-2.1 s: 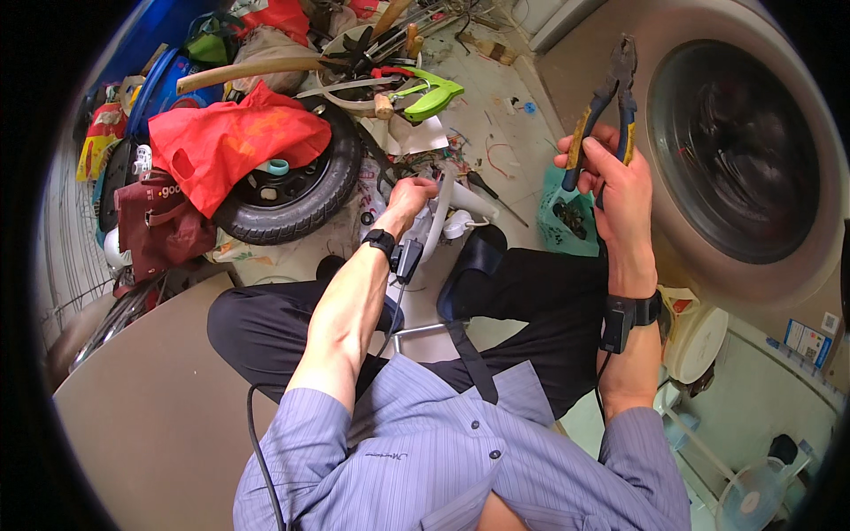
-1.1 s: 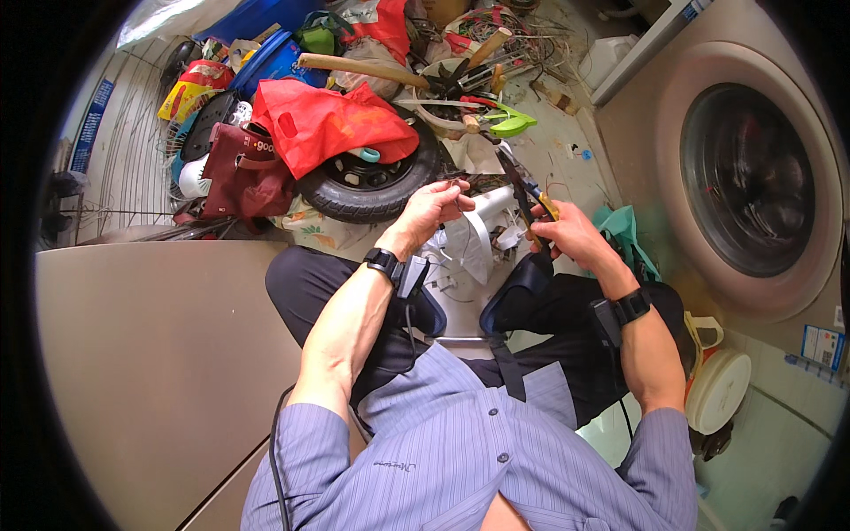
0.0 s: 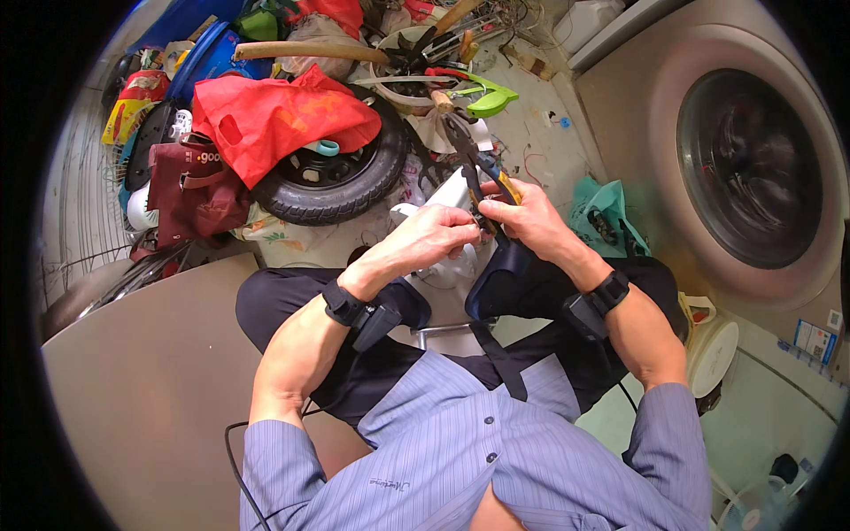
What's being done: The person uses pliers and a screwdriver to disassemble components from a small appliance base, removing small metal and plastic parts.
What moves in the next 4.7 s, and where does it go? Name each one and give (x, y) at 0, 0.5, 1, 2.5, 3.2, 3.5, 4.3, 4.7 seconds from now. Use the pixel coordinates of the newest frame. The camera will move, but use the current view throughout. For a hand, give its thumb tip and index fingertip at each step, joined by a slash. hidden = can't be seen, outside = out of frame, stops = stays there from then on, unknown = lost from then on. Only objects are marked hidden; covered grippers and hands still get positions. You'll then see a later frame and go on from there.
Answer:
pliers with blue and yellow handles: (478, 166) (476, 161) (484, 167) (475, 165) (465, 184) (464, 204) stops
small round brown and metal component: (479, 220) (476, 212) (473, 223) (465, 215) (418, 196) (402, 195) stops
white plastic appliance housing: (449, 199) (431, 191) (434, 189) (450, 193) (443, 214) (440, 200) stops
left hand: (477, 233)/(471, 249) (468, 224)/(460, 228) (465, 232)/(462, 224) (475, 230)/(467, 210) (424, 171)/(421, 191) (397, 162)/(411, 190) stops
right hand: (480, 205)/(481, 193) (481, 189)/(481, 192) (482, 212)/(480, 193) (483, 220)/(477, 189) (482, 228)/(472, 204) (500, 236)/(486, 206) (519, 219)/(501, 185) (512, 209)/(502, 181)

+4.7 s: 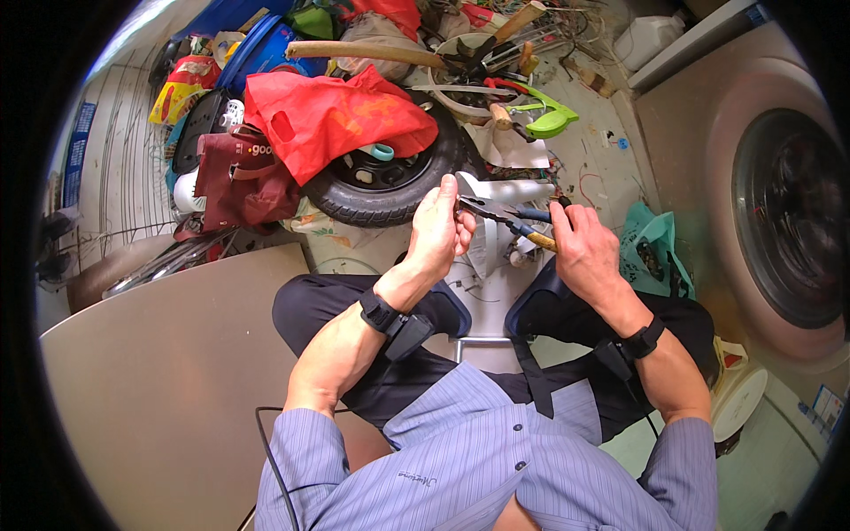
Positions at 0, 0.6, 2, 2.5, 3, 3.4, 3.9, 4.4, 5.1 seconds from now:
pliers with blue and yellow handles: (515, 219) (524, 234) (525, 250) (527, 222) (520, 230) (516, 235) (542, 238) (527, 249) (508, 242)
white plastic appliance housing: (489, 223) (493, 219) (491, 216) (493, 218) (492, 223) (495, 214) (456, 241) (497, 222) (496, 215)
left hand: (447, 176)/(461, 200) (474, 185)/(464, 210) (442, 160)/(455, 187) (449, 164)/(461, 195) (455, 167)/(460, 196) (472, 174)/(468, 197) (438, 153)/(437, 183) (446, 158)/(451, 187) (450, 161)/(460, 190)
right hand: (563, 234)/(556, 205) (559, 251)/(560, 239) (539, 288)/(539, 279) (561, 250)/(554, 220) (558, 245)/(553, 226) (539, 271)/(547, 265) (559, 271)/(556, 262) (547, 283)/(539, 266) (527, 277)/(520, 263)

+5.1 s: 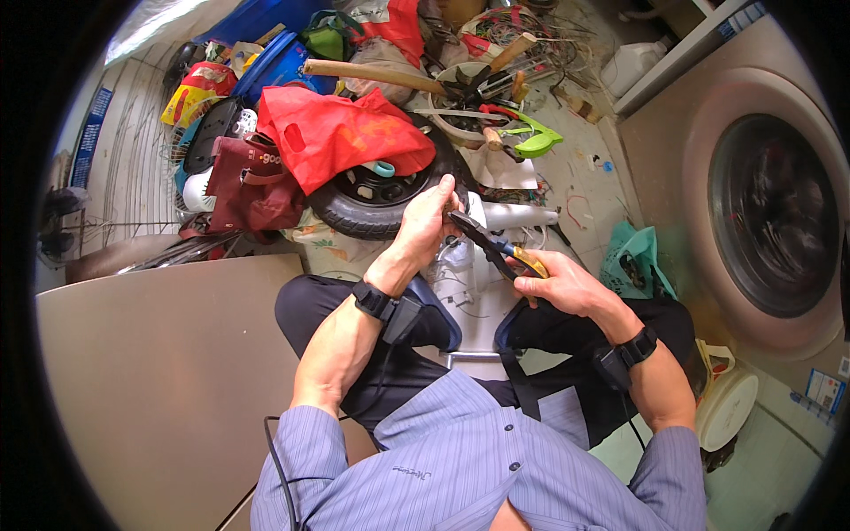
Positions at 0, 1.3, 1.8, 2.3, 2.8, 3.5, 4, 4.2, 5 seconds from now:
pliers with blue and yellow handles: (497, 251) (492, 277) (502, 241) (512, 235) (515, 242) (499, 304) (473, 299) stops
black-handled screwdriver: (566, 240) (566, 240) (566, 240) (566, 240) (566, 240) (566, 240) (566, 240) (562, 232) (588, 181)
small round brown and metal component: (452, 212) (428, 194) (433, 192) (451, 197) (459, 200) (454, 191) (437, 184) (464, 188) (481, 192)
left hand: (446, 176)/(454, 203) (419, 159)/(456, 181) (423, 170)/(447, 168) (436, 196)/(456, 159) (445, 197)/(464, 171) (451, 180)/(462, 160) (436, 183)/(446, 160) (457, 201)/(475, 161) (495, 212)/(496, 169)
right hand: (514, 283)/(508, 271) (512, 307)/(503, 287) (527, 284)/(515, 258) (536, 282)/(526, 254) (536, 286)/(533, 262) (524, 313)/(522, 306) (542, 287)/(548, 289) (568, 244)/(571, 241) (591, 197)/(591, 173)

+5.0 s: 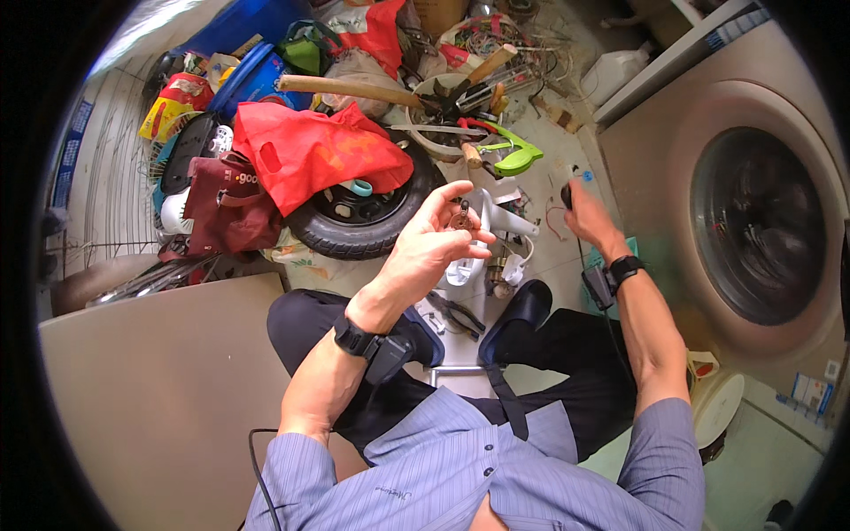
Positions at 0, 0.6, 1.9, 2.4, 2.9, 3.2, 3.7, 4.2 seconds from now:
black-handled screwdriver: (567, 196) (533, 299) (408, 364) (434, 343) (447, 344) (454, 338) (453, 336) (461, 314)
small round brown and metal component: (458, 215) (434, 242) (428, 235) (424, 233) (425, 230) (417, 227) (409, 215) (406, 210)
left hand: (473, 236)/(473, 190) (467, 252)/(453, 223) (456, 226)/(447, 230) (451, 222)/(440, 228) (447, 219)/(430, 222) (440, 216)/(424, 219) (432, 205)/(413, 201) (429, 201)/(407, 194)
right hand: (570, 209)/(569, 185) (543, 279)/(605, 244) (489, 330)/(520, 330) (497, 317)/(536, 305) (498, 319)/(533, 290) (512, 303)/(532, 294) (505, 299)/(529, 287) (507, 287)/(531, 275)

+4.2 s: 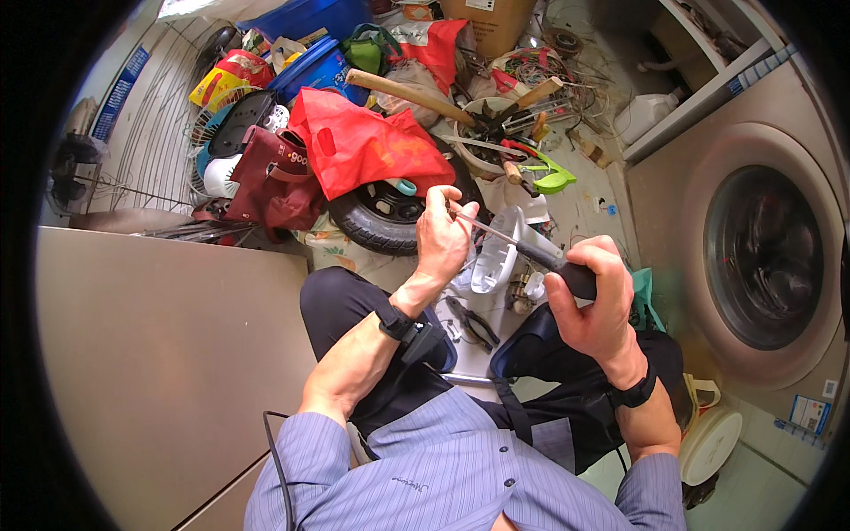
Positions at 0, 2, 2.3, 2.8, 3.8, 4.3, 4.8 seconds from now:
black-handled screwdriver: (537, 254) (554, 231) (564, 226) (566, 225) (576, 214) (590, 210) (558, 229)
small round brown and metal component: (453, 210) (464, 219) (467, 220) (468, 221) (476, 223) (476, 223) (495, 236)
left hand: (476, 205)/(456, 195) (480, 223)/(466, 184) (483, 225)/(466, 183) (486, 227)/(471, 185) (494, 236)/(486, 199) (496, 235)/(492, 202) (506, 251)/(505, 203)
right hand: (548, 274)/(569, 265) (585, 237)/(594, 213) (604, 223)/(598, 200) (606, 213)/(603, 192) (613, 201)/(618, 172) (633, 199)/(635, 192) (514, 244)/(517, 233)

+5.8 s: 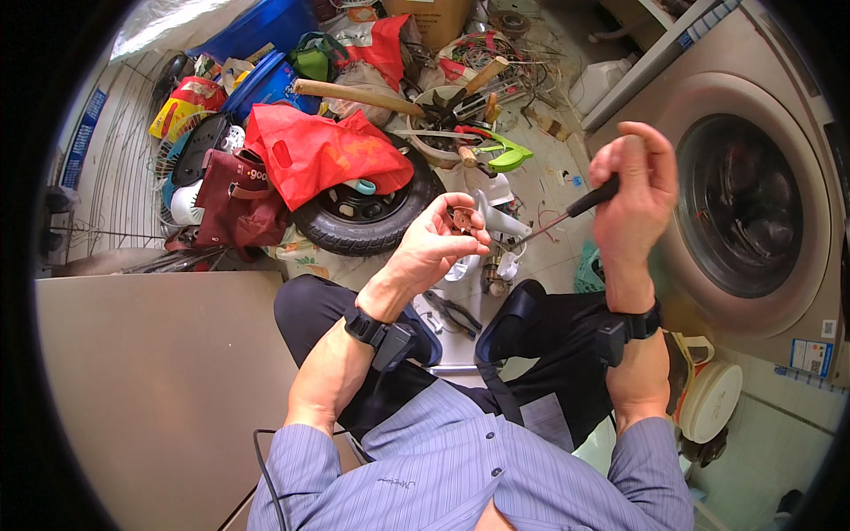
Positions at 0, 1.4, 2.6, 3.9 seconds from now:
black-handled screwdriver: (579, 207) (558, 233) (535, 234) (491, 243)
small round brown and metal component: (460, 219) (467, 232) (461, 227) (423, 217)
left hand: (476, 239)/(474, 204) (500, 245)/(482, 214) (475, 240)/(467, 204) (407, 194)/(420, 194)
right hand: (630, 136)/(623, 125) (666, 182)/(631, 189) (582, 195)/(569, 191) (509, 255)/(521, 251)

